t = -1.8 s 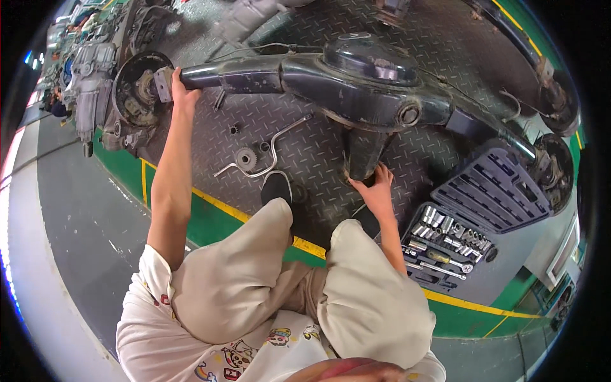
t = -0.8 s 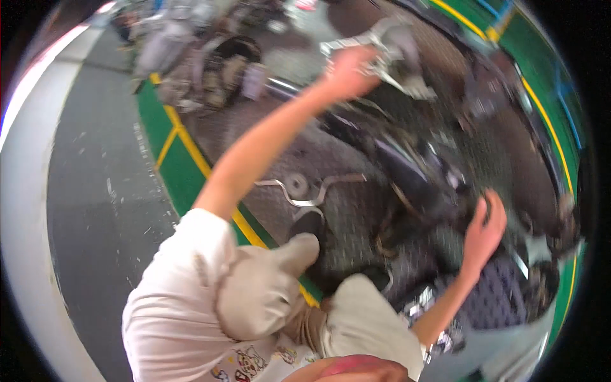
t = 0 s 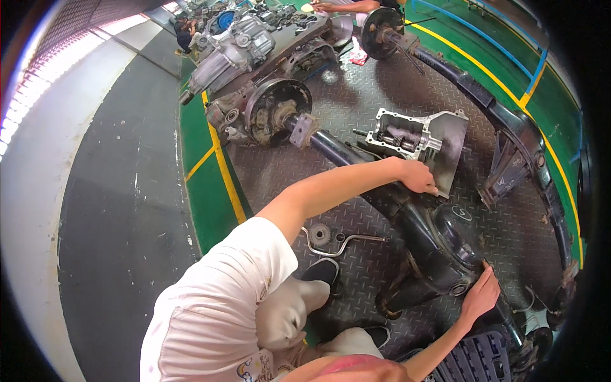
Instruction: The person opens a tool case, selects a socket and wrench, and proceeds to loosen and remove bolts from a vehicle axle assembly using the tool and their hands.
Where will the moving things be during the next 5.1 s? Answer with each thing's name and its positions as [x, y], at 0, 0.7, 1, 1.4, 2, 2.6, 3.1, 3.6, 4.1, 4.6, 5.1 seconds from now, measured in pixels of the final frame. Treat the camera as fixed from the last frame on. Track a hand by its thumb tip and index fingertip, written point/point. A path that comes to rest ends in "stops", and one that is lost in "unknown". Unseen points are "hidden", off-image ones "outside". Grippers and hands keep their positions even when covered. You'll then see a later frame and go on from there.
black rear axle assembly: [437, 248] [437, 248] [437, 248] [434, 250] [435, 251] [434, 266] [412, 258] [423, 264] [427, 262] stops
dark plastic socket tool case: [468, 361] [468, 361] [468, 361] [468, 361] [468, 361] [468, 361] [468, 361] [468, 361] [468, 361] [437, 375] [442, 377]
left hand: [436, 195]/[428, 191] [384, 204]/[392, 207] [340, 193]/[346, 193] [361, 168]/[377, 162] [364, 168]/[374, 168] [356, 184]/[366, 181] [348, 199]/[359, 203] [366, 273]/[365, 272] [367, 287]/[365, 285] [408, 342]/[431, 338] [470, 343]/[474, 328]
right hand: [490, 270]/[487, 266] [421, 311]/[438, 307] [407, 310]/[417, 301] [415, 311]/[411, 300] [408, 314]/[403, 306] [403, 325]/[402, 322] [530, 325]/[528, 326] [521, 328]/[522, 322] outside outside outside

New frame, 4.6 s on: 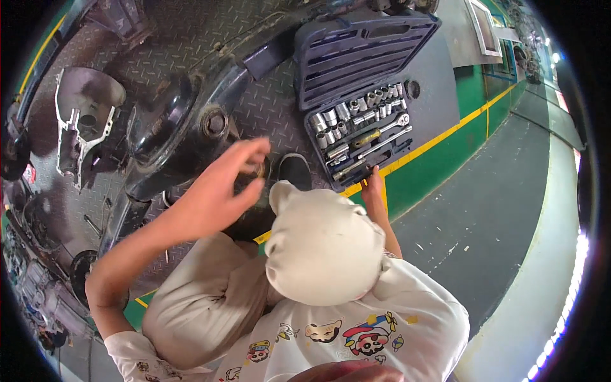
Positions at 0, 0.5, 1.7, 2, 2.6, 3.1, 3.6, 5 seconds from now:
black rear axle assembly: [181, 134] [181, 134] [181, 134] [181, 134] [187, 132] [191, 129] [187, 148] [217, 148]
dark plastic socket tool case: [358, 95] [355, 98] [395, 121] [389, 120] [379, 115] stops
left hand: [258, 185]/[265, 146] [313, 66]/[296, 57] [414, 80]/[424, 51] [368, 120]/[389, 102] [243, 210]/[254, 201] [181, 202]/[186, 197] [147, 216]/[157, 186] [143, 252]/[140, 235]
right hand: [373, 165]/[366, 166] [364, 169]/[355, 168] [316, 141]/[302, 136] [319, 145]/[310, 142] outside outside [365, 13]/[334, 11] [274, 151]/[263, 154]

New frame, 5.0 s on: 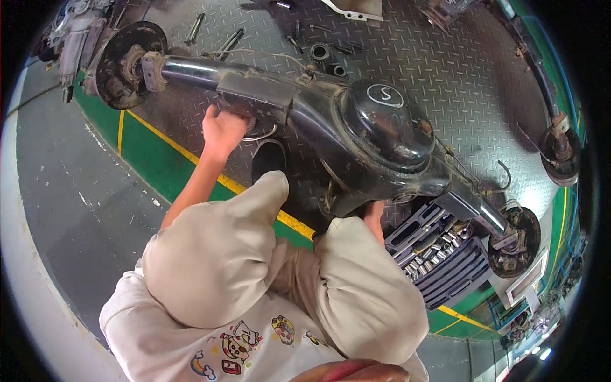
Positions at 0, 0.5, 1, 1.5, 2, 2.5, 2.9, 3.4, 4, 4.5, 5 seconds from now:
black rear axle assembly: [370, 145] [376, 148] [378, 95] [408, 77] [409, 66] [413, 71] [404, 71] [405, 76] [396, 97] [401, 78] [401, 79]
left hand: [211, 103]/[231, 92] [228, 78]/[247, 62] [259, 57]/[267, 42] [261, 36]/[275, 32] [223, 17]/[260, 3] [227, 11]/outside [223, 13]/[251, 2] [225, 11]/outside [215, 43]/[245, 28] [220, 27]/[250, 18] [218, 25]/[238, 21]
right hand: [378, 193]/[370, 184] [371, 185]/[361, 174] [391, 185]/[375, 175] [440, 173]/[405, 158] [452, 164]/[423, 147] [435, 195]/[425, 169] [356, 200]/[429, 254] [423, 213]/[452, 205] [445, 242]/[468, 232] [499, 185]/[504, 173] [504, 197]/[519, 168]

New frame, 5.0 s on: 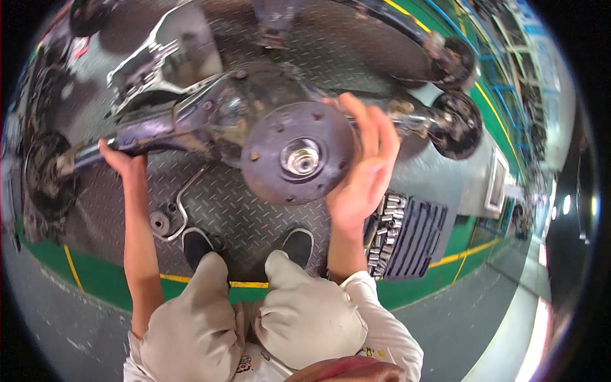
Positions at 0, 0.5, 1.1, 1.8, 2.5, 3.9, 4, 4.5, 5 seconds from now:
black rear axle assembly: [263, 110] [263, 113] [257, 121] [260, 126] [233, 144] [227, 128] [223, 129] [161, 162] [169, 145]
left hand: [103, 138]/[118, 128] [105, 139]/[120, 130] [108, 143]/[123, 132] [107, 145]/[124, 134] [92, 148]/[107, 138] [101, 121]/[113, 118] [101, 126]/[110, 124] [145, 100]/[131, 84] [187, 64]/[167, 58]
right hand: [373, 143]/[374, 107] [434, 142]/[419, 130] [431, 124]/[421, 120] [430, 123]/[420, 119] [421, 157]/[413, 152] [258, 40]/[247, 19] [264, 37]/[257, 17] [275, 33]/[272, 10] [266, 47]/[267, 17]

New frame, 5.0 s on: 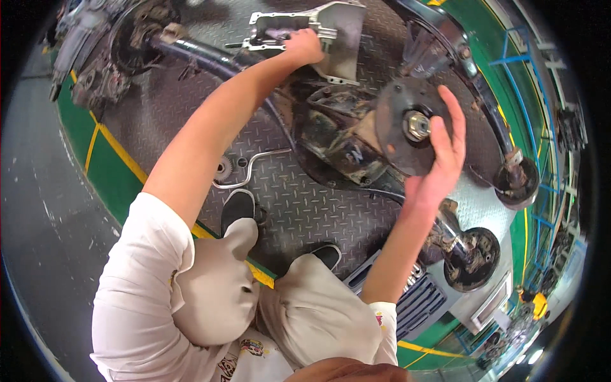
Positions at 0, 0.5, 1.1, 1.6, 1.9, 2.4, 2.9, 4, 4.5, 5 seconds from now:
black rear axle assembly: [339, 136] [357, 143] [369, 145] [343, 143] [345, 144] [339, 146] stops
silver aluminum gearbox housing: [315, 40] [312, 40] [351, 53] [344, 50] [348, 57] [349, 80] stops
left hand: [320, 53]/[304, 36] [304, 52]/[296, 37] [350, 76]/[338, 65] [336, 69]/[337, 59] [331, 74]/[335, 69] [331, 72]/[332, 71] [302, 85]/[316, 78] [290, 162]/[291, 151] [237, 178]/[242, 157] [223, 179]/[215, 152]
right hand: [436, 117]/[441, 89] [411, 148]/[418, 121] [424, 131]/[430, 108] [433, 110]/[433, 87] [448, 124]/[446, 98] [416, 152]/[415, 137] [392, 185]/[395, 171] [310, 239]/[306, 233] stops

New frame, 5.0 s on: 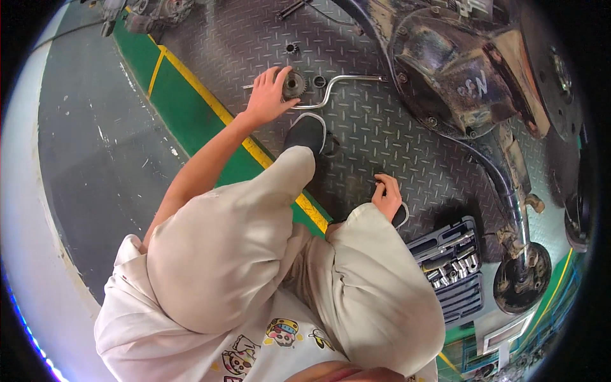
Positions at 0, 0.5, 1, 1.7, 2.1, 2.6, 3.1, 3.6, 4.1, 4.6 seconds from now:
chrome socket: hidden hidden hidden hidden [448, 267] [451, 160] [442, 128] [439, 126] [440, 131] [450, 132]
left hand: [296, 98]/[290, 66] [274, 100]/[273, 80] [330, 129]/[342, 131] [333, 138]/[345, 142] [332, 139]/[345, 140] [334, 142]/[348, 142] [340, 143]/[349, 142] [339, 143]/[348, 142] [345, 140]/[356, 139] [405, 108]/[408, 106]
right hand: [382, 183]/[379, 176] [394, 182]/[388, 175] [437, 266]/[448, 264] [433, 284]/[438, 282] [438, 276]/[445, 268] [443, 165]/[463, 159] [437, 133]/[453, 119] [432, 133]/[447, 117] [433, 135]/[448, 123] [443, 139]/[457, 126]

